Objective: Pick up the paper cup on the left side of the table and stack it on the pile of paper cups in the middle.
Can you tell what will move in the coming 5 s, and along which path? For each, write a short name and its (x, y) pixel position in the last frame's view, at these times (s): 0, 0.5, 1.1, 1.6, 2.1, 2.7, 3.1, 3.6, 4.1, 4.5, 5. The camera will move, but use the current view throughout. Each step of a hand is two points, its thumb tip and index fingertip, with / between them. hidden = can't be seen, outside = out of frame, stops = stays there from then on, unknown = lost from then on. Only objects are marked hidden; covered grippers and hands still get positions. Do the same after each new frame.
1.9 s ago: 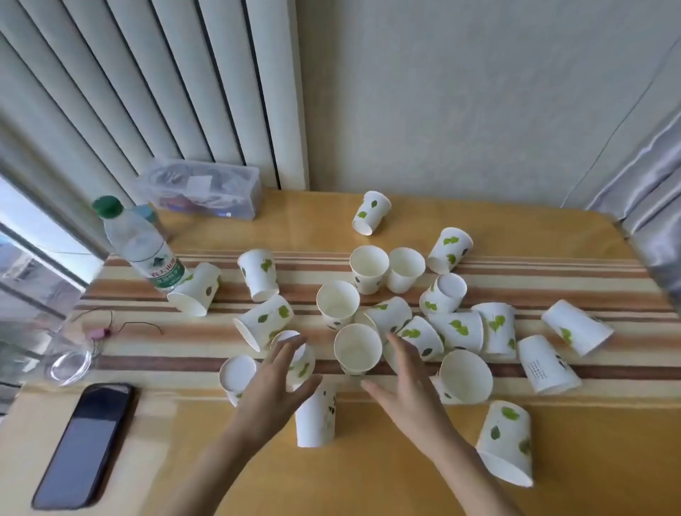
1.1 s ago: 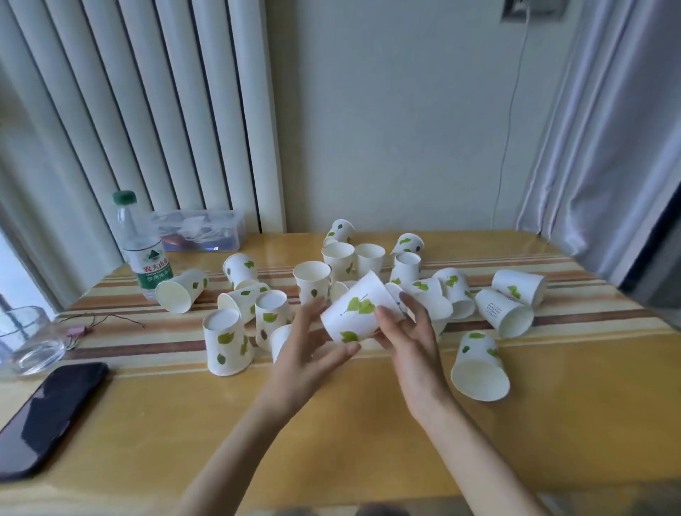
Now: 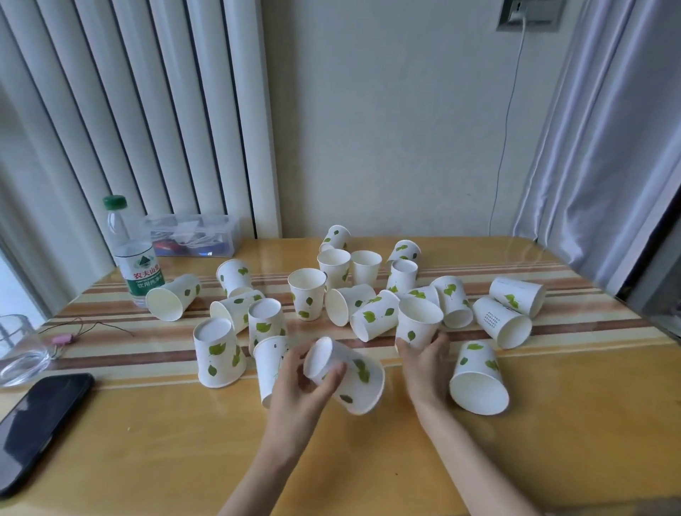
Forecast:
white paper cup with green leaves: (346, 376) (351, 362) (357, 389) stops
white paper cup with green leaves: (417, 323) (396, 326) (349, 344) (346, 357) hidden hidden hidden hidden hidden hidden hidden
white paper cup with panda print: (272, 367) (272, 367) (272, 367) (263, 363) (354, 308) (356, 346) (361, 348) hidden hidden hidden hidden
white paper cup with green leaves: (478, 378) (478, 378) (478, 378) (478, 378) (478, 378) (499, 368) (414, 308) (358, 352) (365, 349) stops
white paper cup with green leaves: (218, 352) (218, 352) (218, 352) (218, 352) (218, 352) (218, 352) (218, 352) (218, 352) (218, 352) (220, 340) (261, 347)
white paper cup with green leaves: (376, 316) (376, 316) (376, 316) (376, 316) (376, 316) (376, 316) (376, 316) (376, 316) (376, 316) (372, 309) (360, 305)
left hand: (353, 367)/(330, 344) (374, 402)/(353, 369) (336, 420)/(322, 396) (283, 372)/(254, 367) (379, 334)/(333, 270) (372, 383)/(340, 319) (373, 397)/(343, 340) (369, 397)/(352, 357) (255, 338)/(210, 313) (241, 338)/(198, 315) (272, 338)/(233, 317)
right hand: (398, 338)/(432, 333) (378, 350)/(397, 333) (344, 380)/(356, 338) (331, 364)/(351, 325) (453, 381)/(450, 368) (480, 391)/(528, 360) (413, 309)/(438, 273) (336, 362)/(348, 321) (395, 309)/(403, 322) (375, 298)/(404, 309) (353, 298)/(385, 286)

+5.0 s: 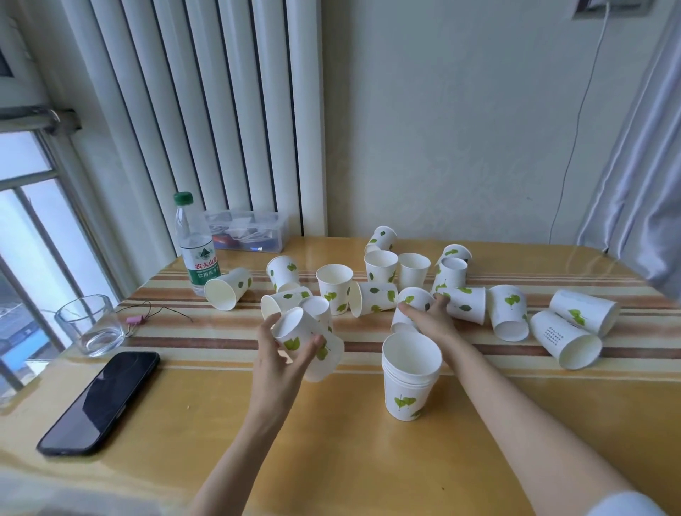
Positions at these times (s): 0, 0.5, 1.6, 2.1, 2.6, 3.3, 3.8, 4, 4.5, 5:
white paper cup with green leaves: (408, 389) (408, 389) (408, 389) (408, 389) (408, 389) (408, 389) (408, 389) (408, 389) (408, 389) (393, 363)
white paper cup with green leaves: (309, 343) (311, 329) (412, 350) (410, 344) (413, 348) hidden hidden hidden hidden hidden
white paper cup with green leaves: (411, 310) (428, 314) hidden hidden hidden hidden hidden hidden hidden hidden
white paper cup with green leaves: (465, 304) (465, 304) (465, 304) (461, 303) (461, 267) (410, 344) (414, 346) hidden hidden hidden
white paper cup with green leaves: (317, 313) (317, 313) (317, 313) (317, 313) (317, 313) (317, 325) (406, 288) (428, 300) (406, 345) (376, 311)
left hand: (322, 335)/(284, 312) (315, 321)/(288, 315) (448, 396)/(395, 307) (432, 370)/(411, 321) (360, 338)/(318, 296) (331, 320)/(300, 290) (398, 298)/(381, 283) (425, 325)/(406, 302) (303, 319)/(274, 311) (307, 301)/(258, 296)
right hand: (400, 301)/(433, 291) (420, 330)/(446, 267) (468, 362)/(478, 340) (477, 300)/(491, 304) (477, 269)/(469, 274) (421, 355)/(400, 344) (455, 318)/(445, 301) (450, 291)/(450, 266) (424, 341)/(407, 308) (373, 294)/(363, 284)

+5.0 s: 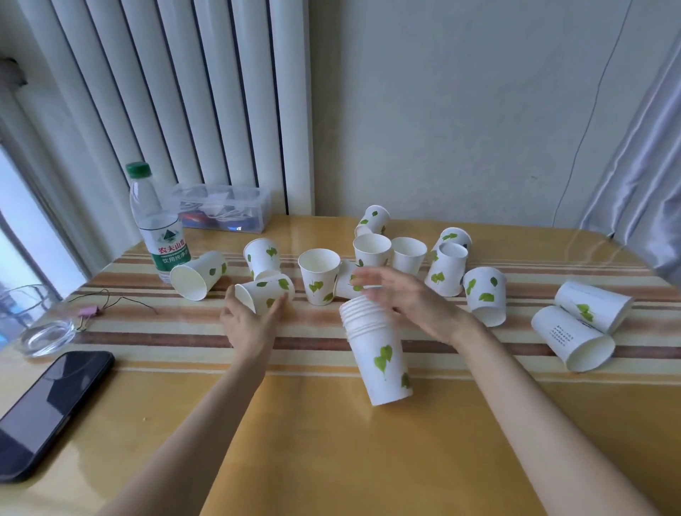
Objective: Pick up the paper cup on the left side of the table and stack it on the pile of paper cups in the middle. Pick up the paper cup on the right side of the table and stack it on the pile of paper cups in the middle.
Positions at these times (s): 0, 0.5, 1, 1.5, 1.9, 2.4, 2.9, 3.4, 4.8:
white paper cup with green leaves: (383, 368) (364, 382) (337, 362) (338, 371) stops
white paper cup with green leaves: (365, 310) (356, 321) (339, 305) (344, 315) (344, 315) hidden hidden hidden hidden
white paper cup with green leaves: (264, 295) (268, 291) (254, 304) (268, 309) (282, 313) (267, 312) (271, 287) (340, 305) (346, 327)
white paper cup with green leaves: (319, 276) (319, 276) (319, 276) (319, 276) (320, 268) (349, 274) (340, 318) hidden hidden
left hand: (287, 293)/(231, 286) (282, 296)/(235, 286) (266, 307)/(228, 286) (284, 320)/(243, 289) (295, 328)/(267, 285) (279, 318)/(249, 281) (287, 297)/(250, 252) (359, 329)/(331, 264) (281, 261)/(257, 264)
right hand: (362, 291)/(351, 277) (352, 342)/(363, 306) (327, 351)/(353, 309) (334, 273)/(349, 249) (307, 271)/(329, 237) (347, 278)/(350, 227) (327, 336)/(344, 272) (369, 357)/(379, 295) (351, 300)/(356, 264)

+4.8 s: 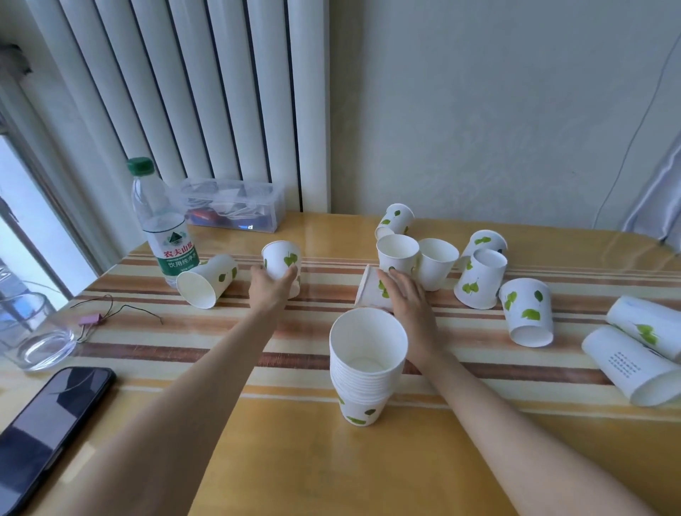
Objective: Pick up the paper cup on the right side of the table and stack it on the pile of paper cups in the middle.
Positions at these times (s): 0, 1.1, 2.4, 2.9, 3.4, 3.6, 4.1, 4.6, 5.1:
white paper cup with green leaves: (281, 266) (378, 336) hidden hidden hidden hidden hidden hidden hidden
white paper cup with green leaves: (378, 289) (479, 306) (370, 330) (370, 330) (370, 330) (370, 330) hidden hidden hidden
white paper cup with green leaves: (206, 281) (206, 281) (206, 281) (207, 278) (235, 290) (246, 243) (370, 311) hidden hidden
white paper cup with green leaves: (397, 253) (397, 253) (397, 253) (399, 254) (395, 256) (390, 258) (462, 271) (394, 293) (361, 308)
left hand: (296, 267)/(270, 269) (397, 369)/(360, 294) (257, 314)/(224, 291) (232, 283)/(174, 278) (246, 283)/(205, 265) (252, 246)/(218, 214) (404, 336)/(365, 257) (399, 408)/(357, 312) (383, 393)/(346, 329)
right hand: (373, 312)/(380, 272) (470, 303)/(516, 260) (409, 284)/(408, 282) (379, 269)/(418, 251) (379, 257)/(410, 245) (377, 262)/(402, 239) (450, 274)/(473, 248) (388, 317)/(395, 267) (371, 309)/(378, 260)

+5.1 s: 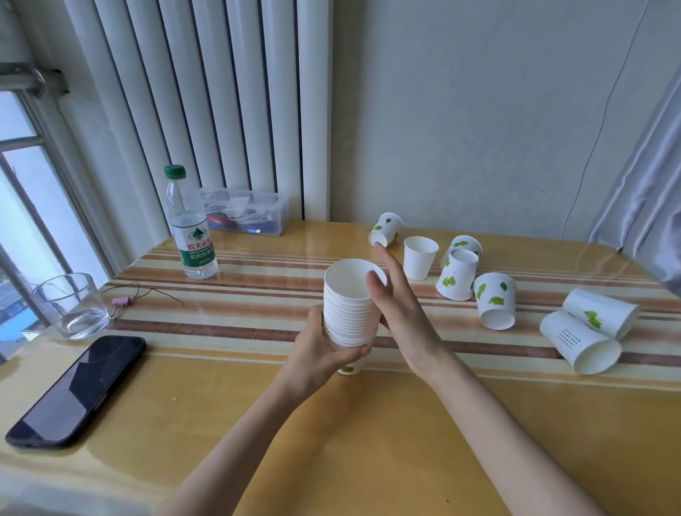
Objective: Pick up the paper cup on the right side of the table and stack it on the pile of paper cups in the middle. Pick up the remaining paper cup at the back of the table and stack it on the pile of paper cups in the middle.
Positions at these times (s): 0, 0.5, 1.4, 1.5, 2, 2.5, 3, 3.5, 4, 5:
white paper cup with green leaves: (350, 362) (308, 322) (307, 316) stops
white paper cup with green leaves: (354, 282) (307, 251) (295, 253) (295, 253) (295, 253) hidden hidden hidden hidden hidden
white paper cup: (419, 257) (419, 257) (419, 257) (419, 257) (416, 248) (343, 204) (306, 236) hidden hidden hidden
white paper cup with green leaves: (458, 275) (458, 275) (458, 275) (458, 275) (460, 266) (433, 227) (394, 237) (312, 223) (304, 238) (305, 237)
left hand: (370, 350)/(341, 305) (323, 307)/(302, 278) (409, 268)/(383, 252) (417, 265)/(387, 245) (436, 248)/(413, 238) (349, 201)/(324, 171) (317, 243)/(288, 213) (320, 294)/(300, 265) (317, 293)/(300, 265) (450, 264)/(431, 255)
right hand: (361, 271)/(367, 242) (305, 245)/(316, 234) (455, 255)/(482, 236) (445, 256)/(471, 233) (452, 263)/(472, 241) (441, 226)/(438, 237) (376, 249)/(397, 233) (298, 245)/(319, 218) (301, 239)/(317, 218) (483, 285)/(512, 270)

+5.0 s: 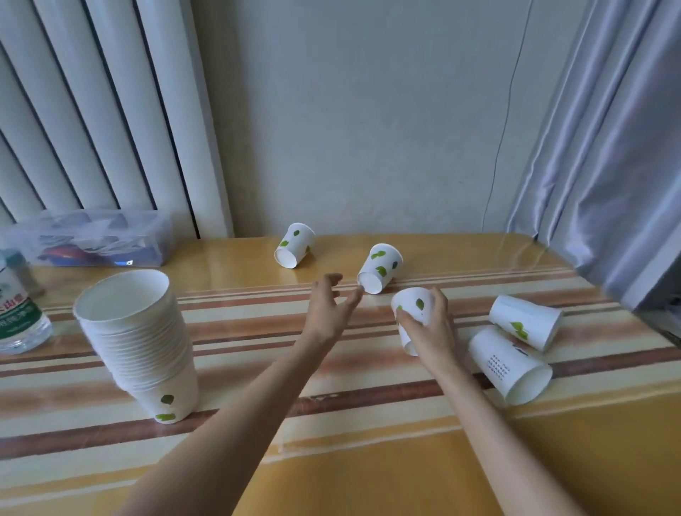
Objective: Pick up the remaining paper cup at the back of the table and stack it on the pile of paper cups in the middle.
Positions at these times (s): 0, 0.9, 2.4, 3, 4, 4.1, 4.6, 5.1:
white paper cup with green leaves: (379, 268) (305, 272) hidden hidden hidden hidden hidden hidden
white paper cup with green leaves: (414, 317) (362, 295) (109, 290) (117, 288) stops
white paper cup with green leaves: (295, 245) (295, 245) (295, 245) (295, 245) (300, 242) (305, 253) (335, 323) (125, 213)
white paper cup with printed text: (510, 365) (510, 365) (510, 365) (510, 365) (510, 365) (510, 365) (504, 356) (359, 302)
left hand: (362, 287)/(342, 276) (333, 290)/(276, 220) (176, 365)/(143, 322) (220, 434)/(220, 408) (307, 253)/(281, 249) (322, 268)/(294, 261) (361, 358)/(331, 331) (186, 279)/(125, 224)
right hand: (402, 308)/(434, 284) (349, 289)/(398, 250) (76, 301)/(141, 258) (287, 326)/(295, 311) (364, 299)/(365, 289) (376, 301)/(372, 292) (485, 371)/(527, 343) (350, 295)/(382, 261)

